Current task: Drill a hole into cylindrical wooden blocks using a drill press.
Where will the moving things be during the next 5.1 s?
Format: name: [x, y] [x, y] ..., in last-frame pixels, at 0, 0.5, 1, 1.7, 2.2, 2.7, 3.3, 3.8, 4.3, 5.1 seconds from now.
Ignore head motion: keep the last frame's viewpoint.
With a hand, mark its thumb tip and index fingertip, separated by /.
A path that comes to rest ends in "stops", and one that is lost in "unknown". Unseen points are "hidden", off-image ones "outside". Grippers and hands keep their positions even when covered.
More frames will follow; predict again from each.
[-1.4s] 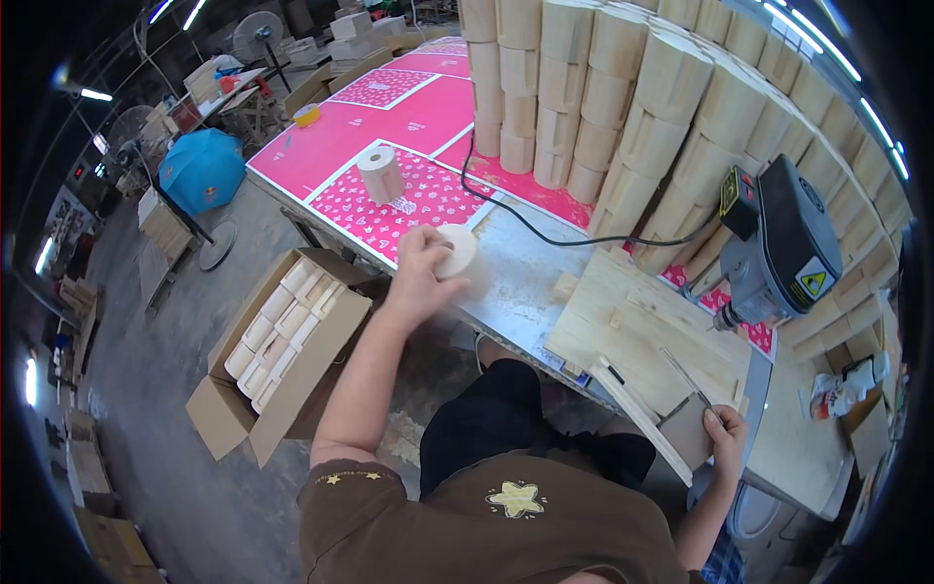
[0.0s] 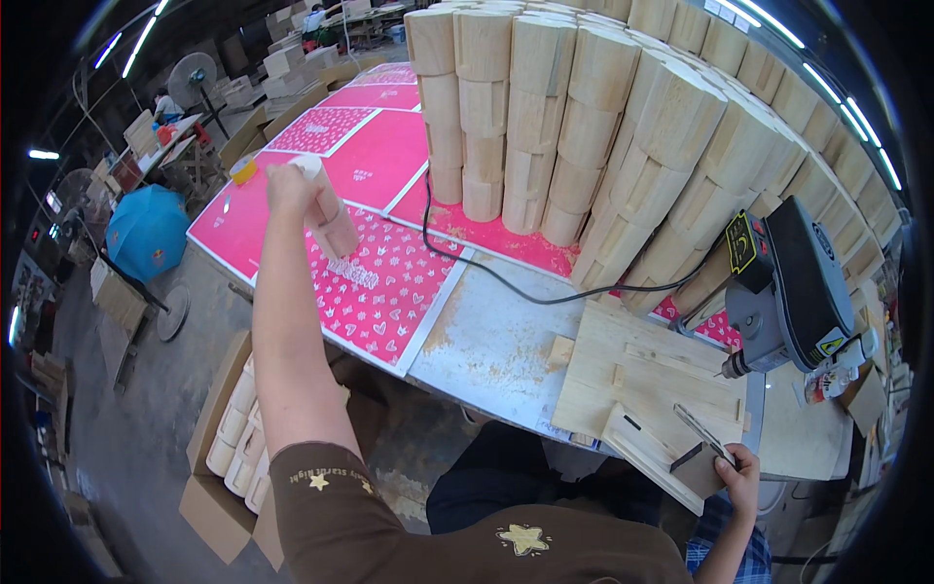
cylindrical wooden block: [680, 120] [680, 120] [680, 120] [680, 120] [683, 115] [709, 205] [647, 419] [656, 422] [680, 416] [669, 378]
wooden jig with metal guide: [692, 467] [695, 469] [694, 470] [696, 485] [690, 483] [710, 471] [700, 431] [702, 434] [706, 426] [697, 393]
left hand: [318, 188]/[299, 171] [335, 204]/[281, 201] [333, 220]/[300, 214] [443, 161]/[409, 148] [677, 164]/[620, 91] [647, 241]/[604, 146] [601, 436]/[616, 376] [616, 425]/[621, 373] [631, 415]/[633, 397] [625, 403]/[631, 373]
right hand: [717, 461]/[721, 456] [718, 462]/[722, 458] [716, 467]/[719, 461] [713, 481]/[718, 470] [710, 472]/[709, 467] [728, 476]/[733, 461] [716, 436]/[720, 419] [719, 439]/[723, 422] [708, 428]/[715, 410] [751, 371]/[772, 342]

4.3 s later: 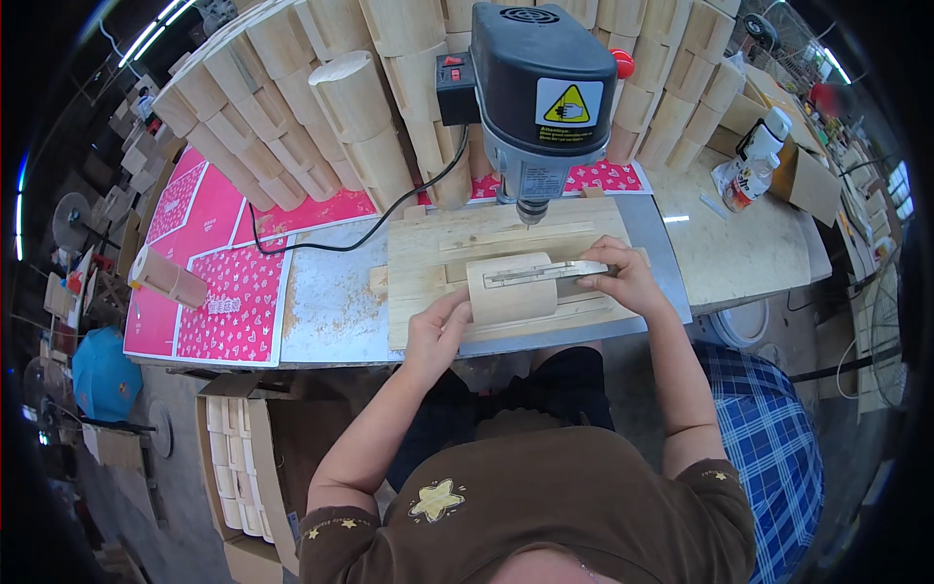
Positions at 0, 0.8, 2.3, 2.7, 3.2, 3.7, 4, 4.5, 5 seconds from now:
cylindrical wooden block: [512, 289] [501, 255] [535, 251] [533, 250] [534, 248] [534, 249] [467, 272] [470, 285] [526, 250]
wooden jig with metal guide: [578, 285] [564, 255] [600, 248] [594, 248] [595, 247] [599, 245] [577, 255] [565, 272] [587, 249]
drill press lever with red knob: [622, 64] [622, 64] [624, 62] [647, 226] [659, 210] [624, 64] stops
left hand: [470, 310]/[470, 290] [483, 298]/[471, 268] [513, 287]/[499, 263] [512, 290]/[496, 262] [513, 289]/[498, 263] [513, 279]/[504, 257] [450, 298]/[441, 281] [444, 267]/[442, 290] [505, 299]/[487, 259]
right hand: [583, 286]/[580, 264] [591, 205]/[604, 163] [603, 43]/[606, 62] [627, 203]/[624, 208] [623, 177]/[624, 174] [593, 219]/[592, 185] [596, 250]/[596, 231] [584, 268]/[584, 247] [591, 252]/[591, 213]

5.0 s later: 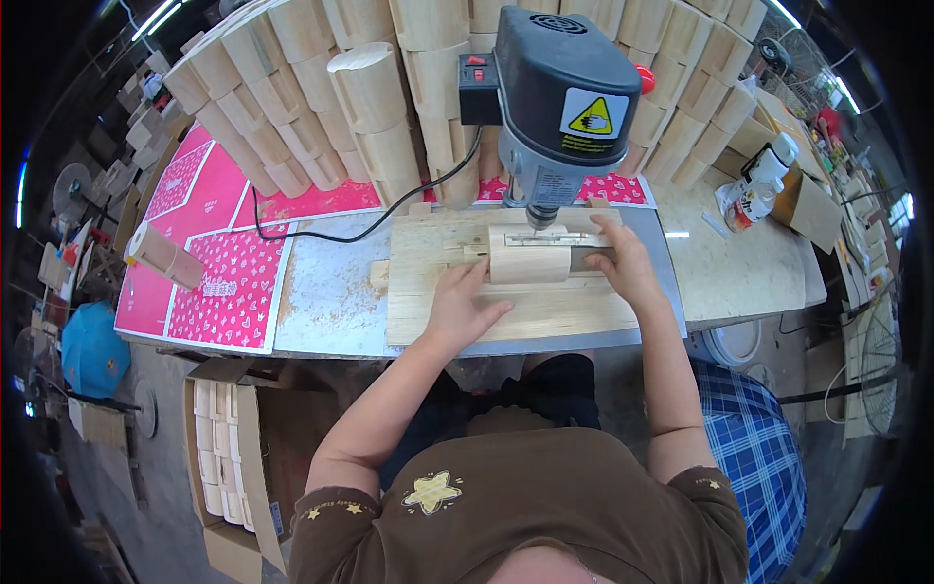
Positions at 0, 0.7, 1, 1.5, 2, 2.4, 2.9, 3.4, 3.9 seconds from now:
cylindrical wooden block: [528, 255] [510, 257] [507, 259] [507, 260] [534, 255] [538, 256] [539, 255] [477, 271] [457, 283]
wooden jig with metal guide: [587, 258] [578, 256] [575, 257] [575, 258] [600, 254] [590, 257] [603, 255] [576, 265] [567, 276]
drill press lever with red knob: [644, 80] [643, 77] [668, 218] [657, 244] [680, 161] [617, 256] [641, 80] stops
left hand: [503, 303]/[488, 262] [486, 295]/[479, 263] [483, 296]/[477, 265] [485, 296]/[478, 267] [511, 293]/[503, 260] [513, 295]/[504, 258] [521, 290]/[505, 260] [453, 298]/[444, 281] [433, 267]/[426, 286]
right hand: [591, 261]/[593, 223] [625, 65]/[623, 61] [645, 187]/[643, 195] [631, 206]/[627, 206] [651, 134]/[645, 144] [602, 245]/[599, 237] [624, 62]/[624, 70] [592, 260]/[594, 242] [582, 271]/[584, 253]

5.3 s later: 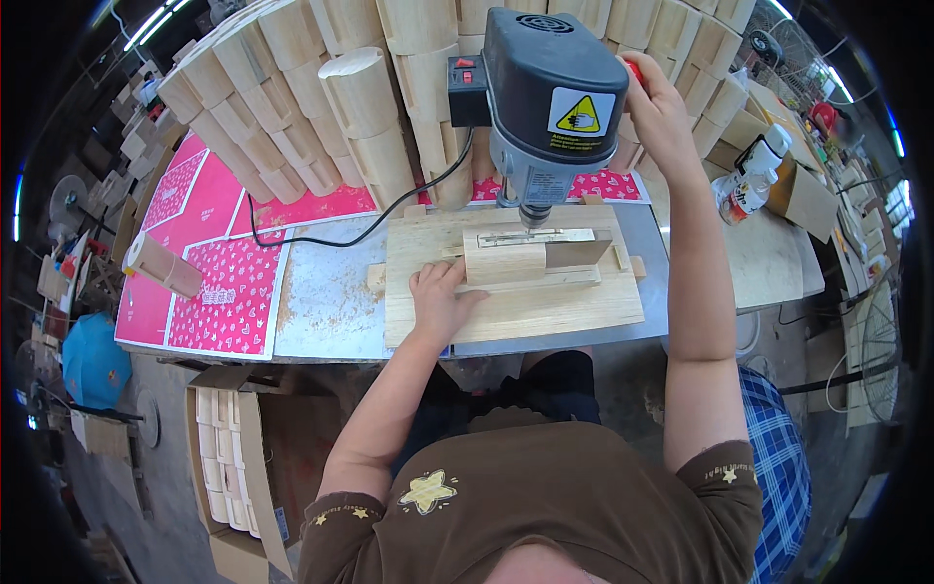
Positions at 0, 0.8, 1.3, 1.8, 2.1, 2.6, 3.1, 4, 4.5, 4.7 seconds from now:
cylindrical wooden block: [505, 255] [504, 258] [533, 254] [532, 258] [532, 255] [534, 254] [423, 296] [284, 288] [123, 249] [124, 240]
wooden jig with metal guide: [572, 254] [570, 256] [597, 253] [582, 256] [591, 254] [597, 252] [575, 276] [569, 286] [585, 286] [588, 291]
drill press lever with red knob: [635, 73] [629, 252] [641, 79] [617, 255] [637, 243] [630, 78] stops
left hand: [483, 296]/[470, 261] [481, 295]/[468, 264] [506, 291]/[495, 262] [506, 293]/[494, 260] [503, 292]/[492, 259] [508, 285]/[500, 259] [410, 316]/[403, 304] [290, 296]/[267, 298] [128, 240]/[113, 242] [123, 228]/[111, 233]
right hand: [621, 71]/[622, 58] [609, 235]/[608, 230] [617, 58]/[618, 73] [602, 243]/[599, 233] [614, 220]/[613, 215] [609, 157]/[601, 146] [598, 272]/[597, 254] [604, 281]/[602, 261] [618, 286]/[615, 266] [618, 294]/[619, 276]

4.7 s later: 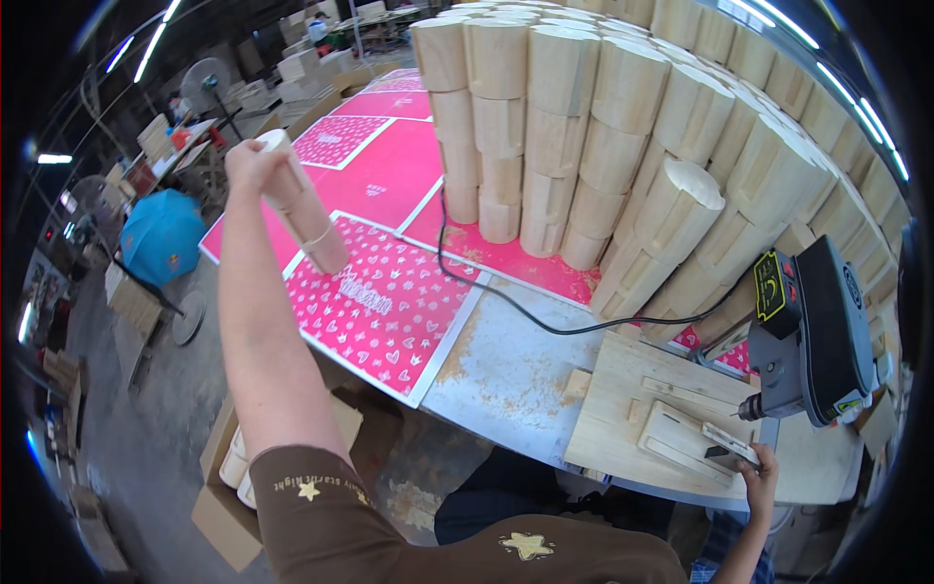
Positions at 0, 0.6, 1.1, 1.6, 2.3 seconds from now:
cylindrical wooden block: [679, 206] [679, 206] [675, 200] [655, 442] [679, 445]
left hand: [282, 155]/[263, 150] [474, 166]/[450, 128] [684, 244]/[636, 174] [622, 460]/[652, 400] [651, 470]/[656, 422]
right hand: [738, 468]/[747, 454] [731, 469]/[742, 453] [726, 456]/[739, 440] stops

